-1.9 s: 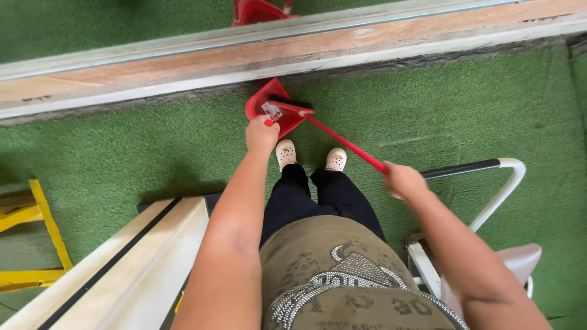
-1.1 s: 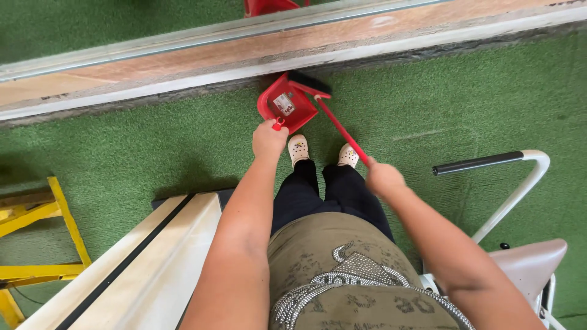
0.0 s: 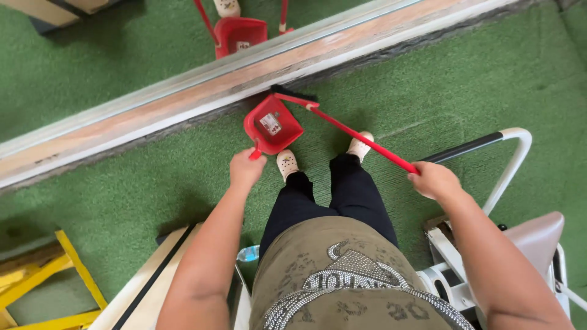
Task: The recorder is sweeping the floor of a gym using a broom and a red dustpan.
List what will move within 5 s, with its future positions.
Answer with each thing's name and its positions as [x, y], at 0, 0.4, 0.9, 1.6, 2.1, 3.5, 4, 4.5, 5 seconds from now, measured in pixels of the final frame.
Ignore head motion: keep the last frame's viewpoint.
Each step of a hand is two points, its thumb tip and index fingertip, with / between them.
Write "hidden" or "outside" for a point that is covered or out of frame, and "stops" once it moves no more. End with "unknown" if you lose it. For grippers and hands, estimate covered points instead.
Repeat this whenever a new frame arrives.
red long-handled dustpan: [272, 125] [354, 98] [393, 74] [387, 81] [364, 99] [268, 171] [234, 185] [227, 189] [225, 215]
red broom with black bristles: [353, 134] [474, 121] [550, 68] [508, 93] [416, 117] [338, 158] [388, 115] [282, 173] [218, 175]
left hand: [264, 156]/[258, 150] [334, 127]/[324, 120] [394, 99]/[380, 94] [378, 108]/[364, 102] [379, 129]/[366, 119] [276, 196]/[269, 190] [240, 208]/[232, 203] [245, 206]/[235, 204] [247, 247]/[240, 246]
right hand: [408, 175]/[410, 169] [502, 164]/[503, 167] [555, 110]/[558, 105] [561, 136]/[554, 125] [456, 148]/[449, 141] [399, 165]/[393, 151] [410, 119]/[415, 123] [320, 183]/[325, 175] [259, 160]/[259, 148]

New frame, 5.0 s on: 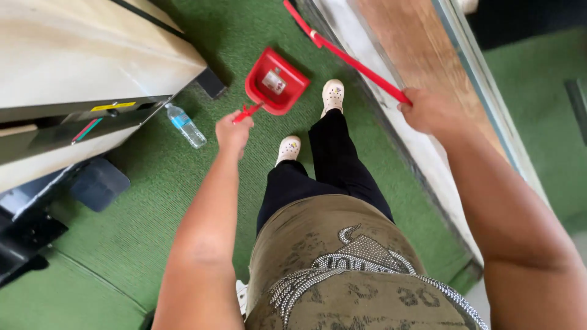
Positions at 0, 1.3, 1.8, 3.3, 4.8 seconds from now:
red long-handled dustpan: [276, 82] [256, 63] [208, 1] outside outside
red broom with black bristles: [356, 64] outside outside outside outside
left hand: [250, 120]/[242, 112] [257, 105]/[252, 106] [229, 55]/[230, 58] outside outside
right hand: [400, 106]/[402, 100] outside outside outside outside

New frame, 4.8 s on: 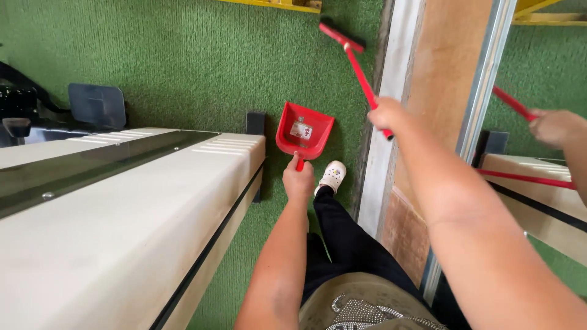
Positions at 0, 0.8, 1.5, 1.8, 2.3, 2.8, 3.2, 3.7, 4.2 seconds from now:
red long-handled dustpan: [304, 131] [310, 89] [293, 20] [276, 27] [217, 69] [201, 65] [202, 66] [196, 61] [209, 72]
red broom with black bristles: [361, 78] [390, 58] [346, 75] [349, 51] [232, 3] outside [235, 21] outside outside
left hand: [306, 163]/[296, 153] [286, 116]/[280, 110] [284, 52]/[281, 49] [248, 80]/[243, 78] [222, 105]/[220, 108] [223, 81]/[224, 84] [220, 64]/[220, 72] [219, 67]/[219, 78] [248, 92]/[242, 100]
right hand: [372, 116]/[372, 105] [402, 111]/[404, 90] [361, 121]/[361, 99] [380, 88]/[375, 65] [270, 8]/[266, 9] outside outside outside outside

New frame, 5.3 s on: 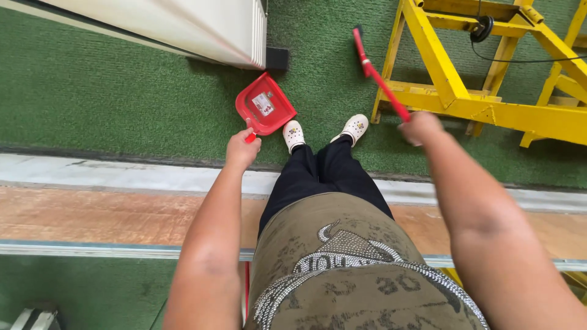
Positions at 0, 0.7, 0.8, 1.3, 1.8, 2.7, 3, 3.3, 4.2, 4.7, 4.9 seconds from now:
red long-handled dustpan: [265, 105] [276, 104] [287, 95] outside outside outside stops
red broom with black bristles: [382, 85] [378, 84] [400, 64] outside outside outside outside outside outside [378, 2] outside
left hand: [259, 141]/[253, 129] [256, 132]/[253, 120] [259, 127]/[253, 114] [301, 46]/[289, 39] [328, 3]/[314, 1] [325, 7]/[311, 3] [327, 3]/outside [325, 1]/outside [320, 8]/[307, 3] [323, 7]/[309, 4] [323, 3]/outside
right hand: [400, 129]/[408, 127] [441, 126]/[440, 112] [458, 106]/[459, 90] outside outside outside [428, 27]/[422, 15] outside outside [419, 36]/[415, 20] [446, 5]/outside

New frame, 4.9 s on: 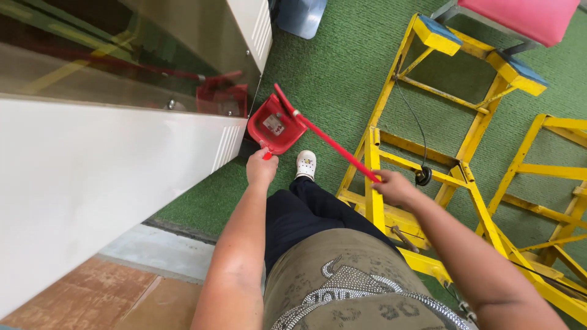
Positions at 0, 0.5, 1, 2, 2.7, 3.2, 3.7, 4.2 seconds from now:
red long-handled dustpan: [276, 126] [274, 122] [275, 126] [292, 142] [293, 142] [291, 141] [307, 128] [357, 82]
red broom with black bristles: [333, 144] [376, 78] [305, 150] [327, 194] [333, 196] [307, 190] [360, 156] [415, 104]
left hand: [275, 157]/[268, 147] [271, 156]/[268, 152] [268, 156]/[267, 156] [277, 165]/[275, 153] [278, 169]/[275, 155] [275, 167]/[273, 153] [274, 144]/[274, 132] [324, 107]/[321, 93]
right hand: [371, 187]/[371, 173] [373, 119]/[378, 121] [326, 201]/[330, 187] [333, 249]/[342, 238] [337, 250]/[346, 238] [301, 236]/[313, 223] [358, 217]/[364, 205] [410, 148]/[415, 141]

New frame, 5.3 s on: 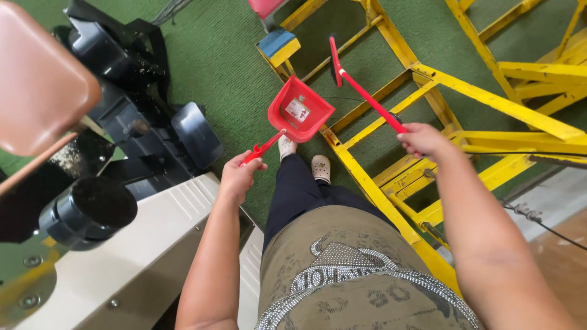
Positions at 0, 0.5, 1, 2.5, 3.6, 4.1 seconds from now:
red long-handled dustpan: [299, 110] [324, 64] [353, 25] [348, 44] [350, 57] [346, 10]
red broom with black bristles: [370, 99] [377, 140] [368, 128] [416, 37] [385, 93] [387, 61]
left hand: [259, 159]/[252, 149] [277, 85]/[274, 76] [323, 47]/[325, 45] [339, 71]/[337, 74] [328, 78]/[328, 75] [305, 25]/[305, 26]
right hand: [398, 138]/[395, 134] [393, 183]/[389, 184] [369, 179]/[367, 176] [416, 78]/[417, 78] [400, 136]/[400, 131] [395, 119]/[404, 103]

